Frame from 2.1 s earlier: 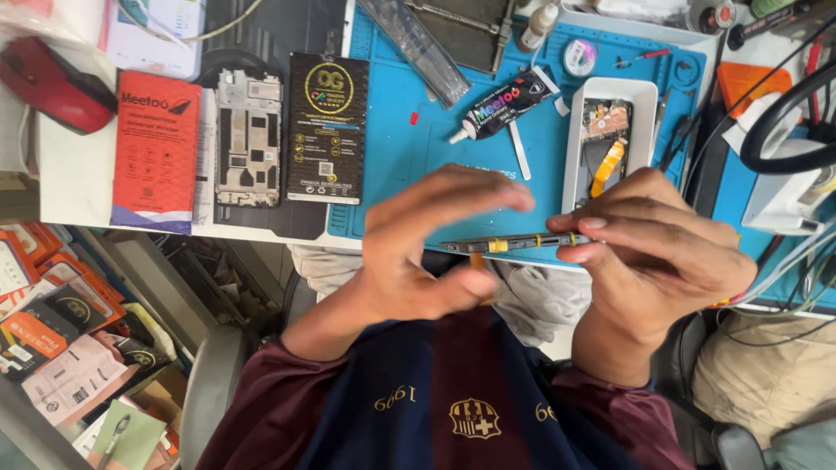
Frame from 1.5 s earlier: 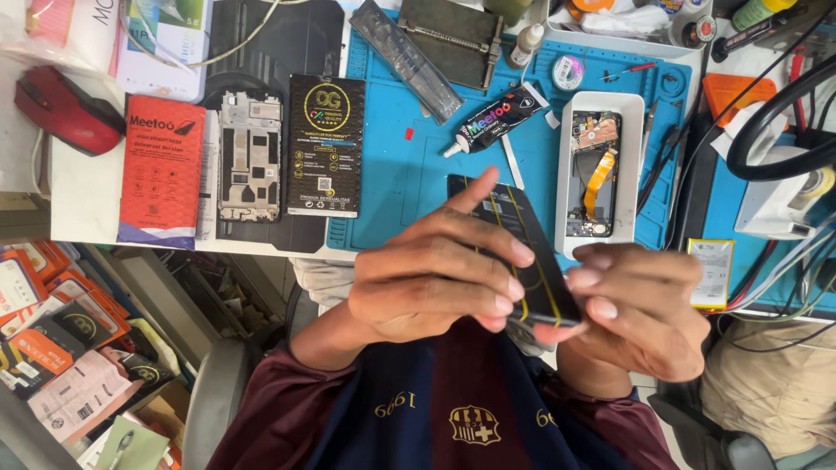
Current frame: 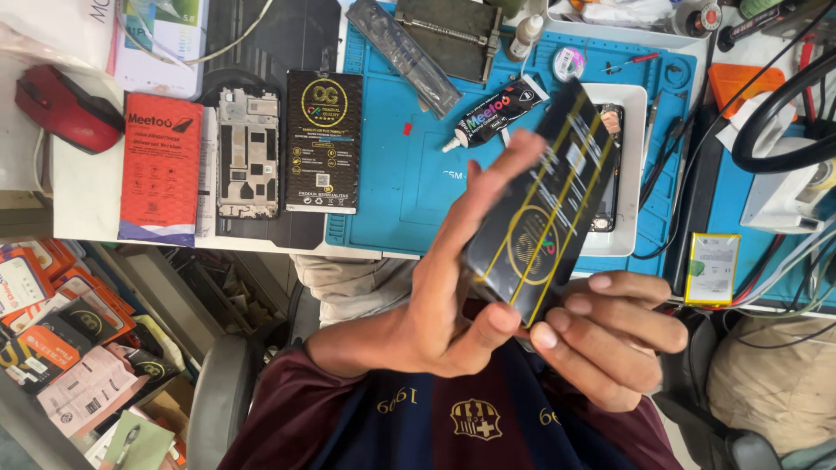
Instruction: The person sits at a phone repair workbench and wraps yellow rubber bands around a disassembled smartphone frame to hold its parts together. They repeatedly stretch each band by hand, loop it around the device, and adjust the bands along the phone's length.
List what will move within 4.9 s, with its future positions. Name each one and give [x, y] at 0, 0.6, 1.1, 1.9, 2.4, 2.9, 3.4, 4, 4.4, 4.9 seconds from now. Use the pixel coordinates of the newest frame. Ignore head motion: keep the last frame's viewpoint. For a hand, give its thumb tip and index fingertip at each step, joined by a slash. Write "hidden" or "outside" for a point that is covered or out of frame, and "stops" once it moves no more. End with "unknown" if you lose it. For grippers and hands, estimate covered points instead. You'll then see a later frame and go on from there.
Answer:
black smartphone frame with yellow rubber bands: [546, 206] [557, 237] [543, 283] [573, 290] [563, 311] [564, 301] [566, 302] [564, 306] [544, 277] [526, 264]
left hand: [510, 311]/[491, 178] [534, 340]/[554, 165] [472, 381]/[530, 182] [526, 300]/[546, 260] [530, 320]/[546, 294] [524, 305]/[537, 280] [522, 307]/[540, 283] [533, 319]/[529, 290] [513, 273]/[514, 254] [496, 252]/[497, 239]
right hand: [519, 320]/[533, 332] [508, 290]/[560, 288] [577, 277]/[605, 209] [605, 329]/[623, 294] [594, 340]/[623, 305] [593, 329]/[613, 296] [596, 326]/[616, 293] [595, 327]/[609, 296] [566, 311]/[591, 270] [585, 310]/[582, 264]

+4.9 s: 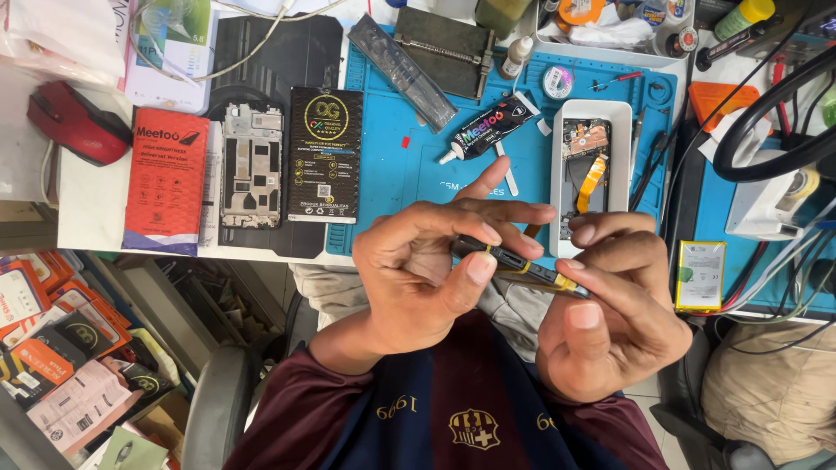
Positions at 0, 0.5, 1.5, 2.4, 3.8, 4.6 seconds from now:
black smartphone frame with yellow rubber bands: [520, 266] [522, 274] [503, 238] [449, 201] [506, 192] [524, 184]
left hand: [491, 255]/[492, 243] [488, 262]/[489, 250] [436, 168]/[459, 164] [312, 166]/[355, 108] unknown
right hand: [576, 309]/[573, 266] [571, 309]/[576, 272] [557, 256]/[587, 218] [588, 339]/[560, 304] [514, 324]/[557, 344] [494, 329]/[534, 362]

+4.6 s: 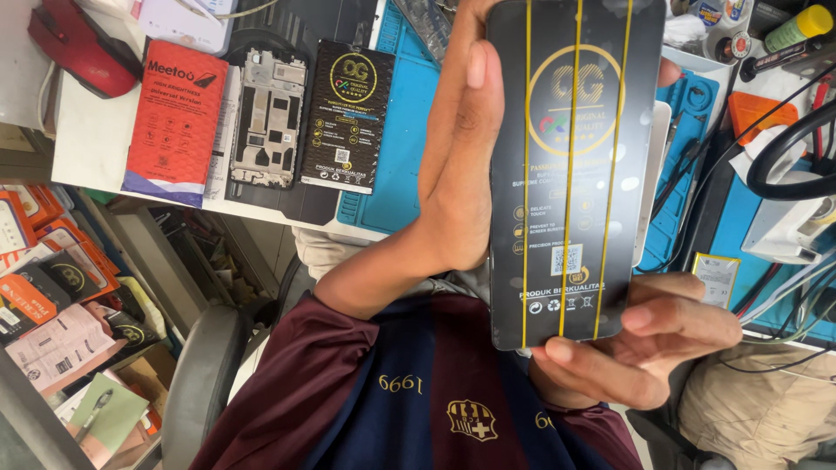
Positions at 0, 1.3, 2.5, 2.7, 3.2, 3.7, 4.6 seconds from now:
black smartphone frame with yellow rubber bands: [570, 172] [584, 167] [550, 166] [548, 167] [550, 179] [564, 193] [586, 188]
right hand: [516, 320]/[557, 358] [535, 313]/[558, 347] [587, 300]/[567, 354] [574, 312]/[568, 359] [542, 337]/[617, 331] [541, 329]/[624, 334] [629, 281]/[658, 239]

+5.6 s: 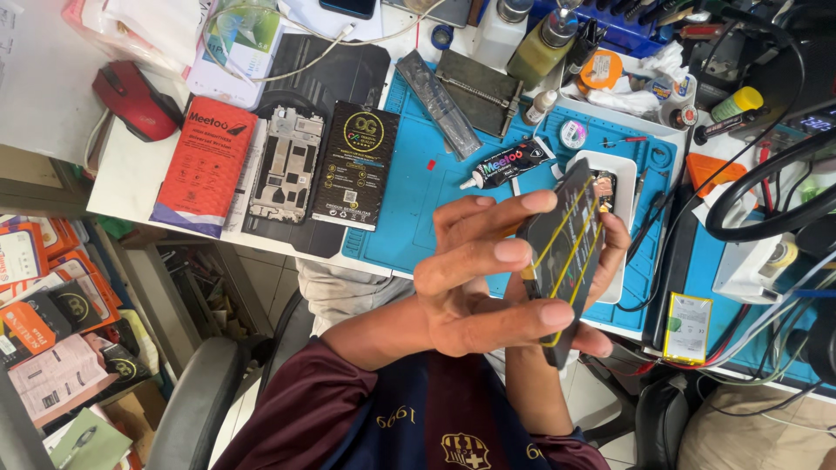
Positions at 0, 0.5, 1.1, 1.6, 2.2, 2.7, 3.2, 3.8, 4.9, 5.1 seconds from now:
black smartphone frame with yellow rubber bands: [564, 258] [578, 251] [586, 242] [586, 254] [572, 328] [565, 332] [563, 326] [563, 324] [578, 330] [578, 330]
left hand: [605, 349]/[566, 308] [552, 328]/[538, 281] [532, 285]/[560, 218] [539, 289]/[560, 237] [545, 321]/[581, 301] [535, 328]/[568, 311] [528, 322]/[563, 309] [537, 326]/[565, 304] [559, 339]/[557, 311] [547, 323]/[544, 299]
right hand: [590, 239]/[607, 218] [631, 265]/[635, 228] [592, 252]/[620, 234] [579, 254]/[604, 232] [660, 355]/[675, 285] [634, 364]/[625, 326] [599, 346]/[606, 305] [631, 345]/[598, 308] [680, 347]/[641, 324] [674, 362]/[634, 324]

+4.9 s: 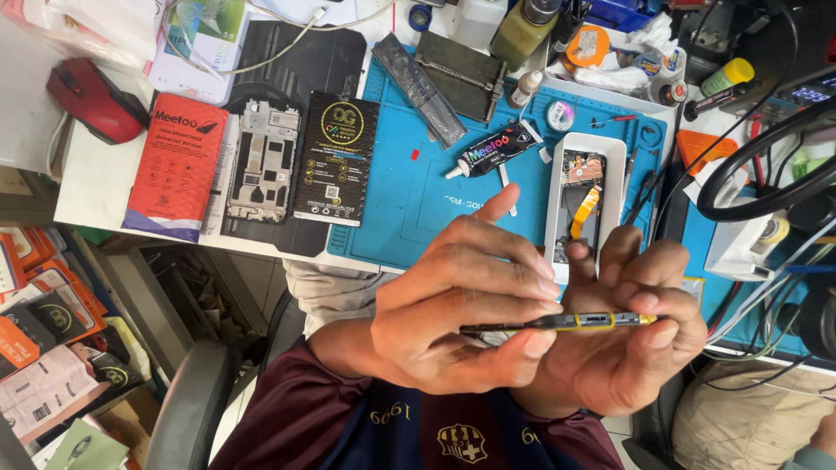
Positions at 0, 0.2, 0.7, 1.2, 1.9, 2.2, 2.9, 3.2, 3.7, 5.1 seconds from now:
black smartphone frame with yellow rubber bands: [568, 322] [568, 323] [561, 320] [550, 306] [497, 229] [492, 219] [485, 222] [509, 232] [573, 257] [574, 283]
left hand: [547, 335]/[545, 307] [535, 319]/[530, 294] [515, 309]/[519, 273] [521, 285]/[515, 265] [464, 148]/[474, 162] [452, 141]/[465, 143] [520, 224]/[504, 199] [472, 221]/[444, 193] [486, 264]/[458, 209] [534, 295]/[538, 275]
right hand: [672, 333]/[633, 311] [667, 350]/[625, 312] [628, 338]/[609, 298] [618, 313]/[590, 282] [542, 234]/[565, 204] [533, 231]/[554, 213] [521, 237]/[546, 223] [537, 251]/[599, 241] [631, 292]/[748, 277] [604, 288]/[647, 258]

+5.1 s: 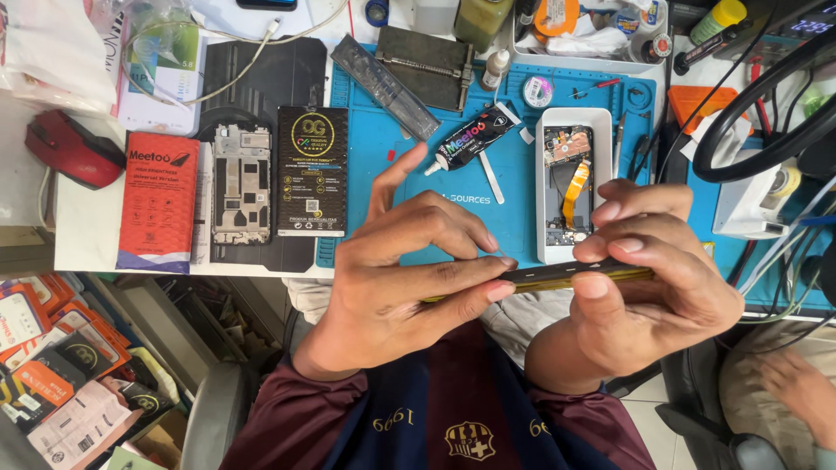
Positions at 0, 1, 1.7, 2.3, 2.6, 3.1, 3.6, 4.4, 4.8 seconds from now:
black smartphone frame with yellow rubber bands: [549, 275] [555, 251] [526, 250] [537, 277] [548, 291] [546, 314] [524, 319] [526, 325] [534, 318]
left hand: [510, 291]/[509, 272] [466, 266]/[476, 245] [464, 231]/[455, 222] [506, 297]/[496, 243] [514, 299]/[503, 274] [515, 301]/[504, 283] [508, 276]/[503, 260] [534, 290]/[531, 280] [540, 296]/[535, 268]
right hand: [579, 278]/[622, 240] [592, 210]/[614, 166] [565, 277]/[598, 240] [594, 293]/[610, 262] [605, 309]/[608, 271] [617, 317]/[615, 280] [602, 298]/[605, 262] [602, 302]/[595, 270] [610, 290]/[606, 265]

